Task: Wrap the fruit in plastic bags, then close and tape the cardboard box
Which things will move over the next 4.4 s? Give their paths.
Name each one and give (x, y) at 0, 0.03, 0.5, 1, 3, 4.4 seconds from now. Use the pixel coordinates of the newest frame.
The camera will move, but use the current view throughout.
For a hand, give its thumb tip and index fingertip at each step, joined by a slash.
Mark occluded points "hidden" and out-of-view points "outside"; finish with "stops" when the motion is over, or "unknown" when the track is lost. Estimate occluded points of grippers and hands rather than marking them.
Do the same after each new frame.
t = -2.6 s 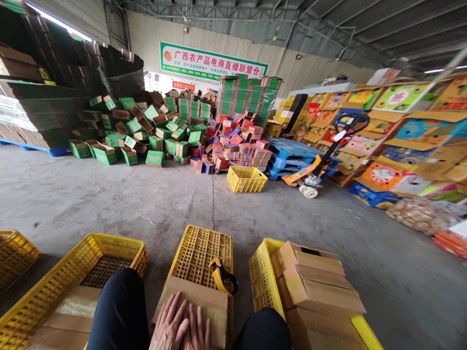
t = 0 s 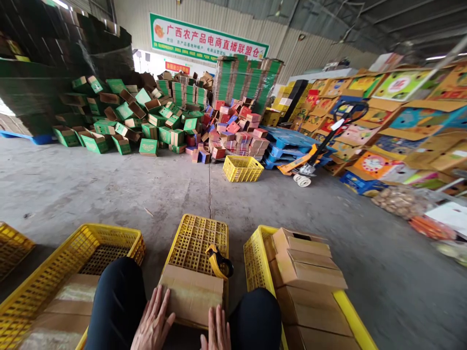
left hand: (168, 312)/(169, 292) (169, 312)/(169, 292) (174, 319)/(184, 301) (170, 298)/(177, 283) (188, 335)/(193, 308) (169, 290)/(173, 280)
right hand: (208, 329)/(211, 309) (207, 329)/(211, 310) (178, 321)/(182, 300) (172, 304)/(173, 284) (198, 324)/(210, 301) unknown

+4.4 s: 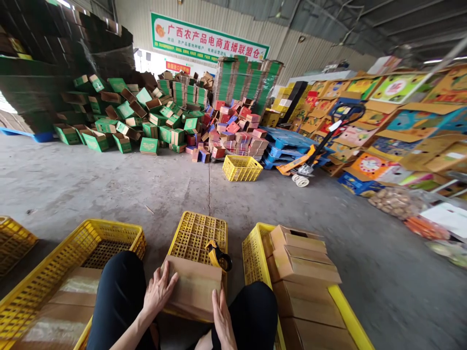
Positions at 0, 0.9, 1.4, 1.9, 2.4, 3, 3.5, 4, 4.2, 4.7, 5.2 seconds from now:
taped brown cardboard box: (191, 288) (199, 278) (195, 281) (198, 276) (192, 272) stops
left hand: (172, 281)/(175, 272) (181, 304)/(188, 274) (179, 300)/(185, 276) (191, 306)/(193, 271) (186, 286)/(186, 263) (185, 279)/(185, 266) (185, 277)/(185, 264) (186, 278)/(186, 264) (187, 289)/(188, 266) (185, 300)/(190, 270) (190, 302)/(194, 266)

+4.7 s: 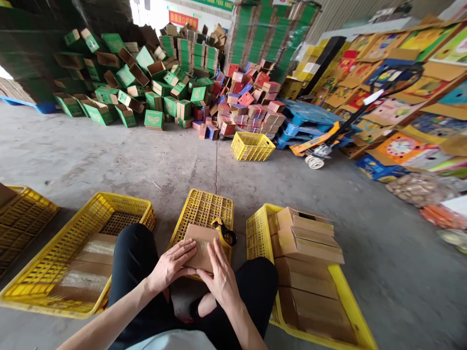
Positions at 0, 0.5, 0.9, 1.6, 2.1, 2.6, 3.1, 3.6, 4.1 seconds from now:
left hand: (195, 272)/(199, 247) (200, 275)/(203, 243) (200, 271)/(205, 241) (202, 264)/(204, 240) (213, 270)/(217, 242) (199, 258)/(199, 236) (199, 258)/(199, 236) (184, 248)/(186, 229) (183, 247)/(187, 229)
right hand: (203, 267)/(208, 244) (202, 267)/(208, 242) (208, 254)/(207, 239) (214, 259)/(214, 242) (220, 256)/(221, 240) (218, 255)/(222, 241) (211, 254)/(216, 238) (189, 251)/(191, 232) (185, 259)/(180, 240)

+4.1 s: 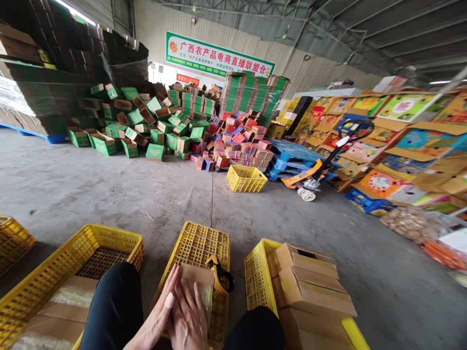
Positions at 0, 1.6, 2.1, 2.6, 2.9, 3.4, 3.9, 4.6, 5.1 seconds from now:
taped brown cardboard box: (193, 297) (183, 301) (168, 295) (189, 309) stops
left hand: (171, 292)/(177, 269) (174, 311)/(175, 282) (155, 294)/(152, 269) unknown
right hand: (172, 309)/(168, 282) (199, 327)/(205, 305) unknown

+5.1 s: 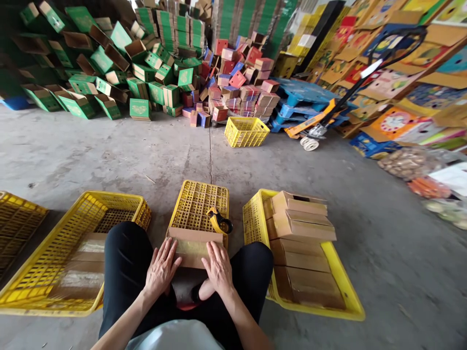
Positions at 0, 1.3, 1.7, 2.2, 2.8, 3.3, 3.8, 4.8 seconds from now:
left hand: (178, 258)/(176, 240) (181, 272)/(176, 252) (183, 270)/(190, 252) (171, 269)/(171, 251) (158, 267)/(165, 249) (182, 261)/(182, 243) (189, 261)/(189, 244) (179, 261)/(176, 242)
right hand: (205, 257)/(207, 242) (195, 271)/(201, 253) (185, 265)/(187, 251) (192, 270)/(196, 253) (166, 258)/(162, 248) (190, 257)/(190, 241) (205, 259)/(213, 244) (208, 274)/(215, 256)

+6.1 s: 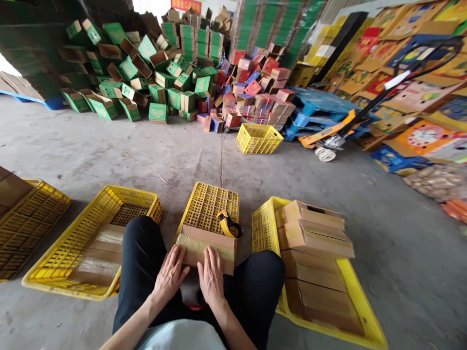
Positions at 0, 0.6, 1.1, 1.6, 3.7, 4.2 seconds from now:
left hand: (189, 265)/(186, 246) (189, 267)/(187, 250) (177, 266)/(186, 252) (189, 260)/(194, 246) (188, 248)/(184, 236) (190, 238)/(196, 236)
right hand: (201, 263)/(205, 247) (185, 244)/(181, 232) (183, 254)/(184, 238) (194, 271)/(195, 253) (233, 254)/(237, 241) (209, 250)/(208, 235)

